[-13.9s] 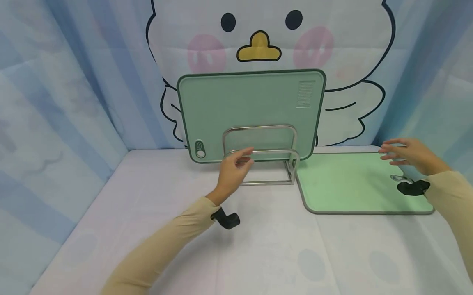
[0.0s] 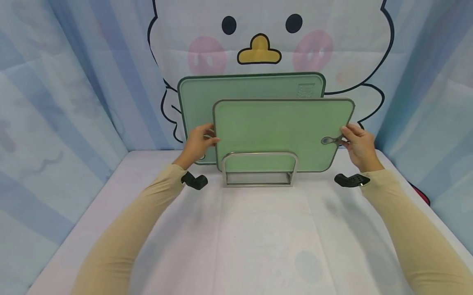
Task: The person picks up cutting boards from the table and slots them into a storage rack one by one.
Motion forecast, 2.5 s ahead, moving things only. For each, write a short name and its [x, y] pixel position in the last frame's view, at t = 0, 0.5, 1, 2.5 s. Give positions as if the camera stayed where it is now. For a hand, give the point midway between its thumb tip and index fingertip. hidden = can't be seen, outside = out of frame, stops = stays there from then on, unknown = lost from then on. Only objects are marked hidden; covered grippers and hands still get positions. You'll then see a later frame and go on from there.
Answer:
light green cutting board with gray rim: [281, 136] [274, 135] [268, 136] [254, 136]
left hand: [221, 136] [215, 137] [210, 139] [198, 137]
right hand: [340, 126] [334, 125] [328, 125] [316, 124]

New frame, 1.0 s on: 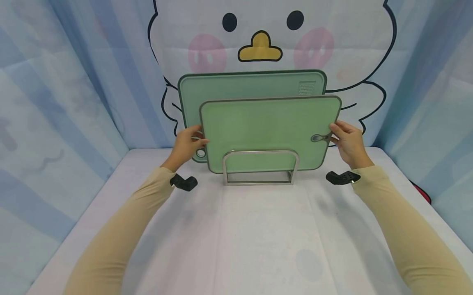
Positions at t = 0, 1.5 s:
light green cutting board with gray rim: [269, 134] [255, 134]
left hand: [210, 137] [198, 135]
right hand: [329, 123] [317, 122]

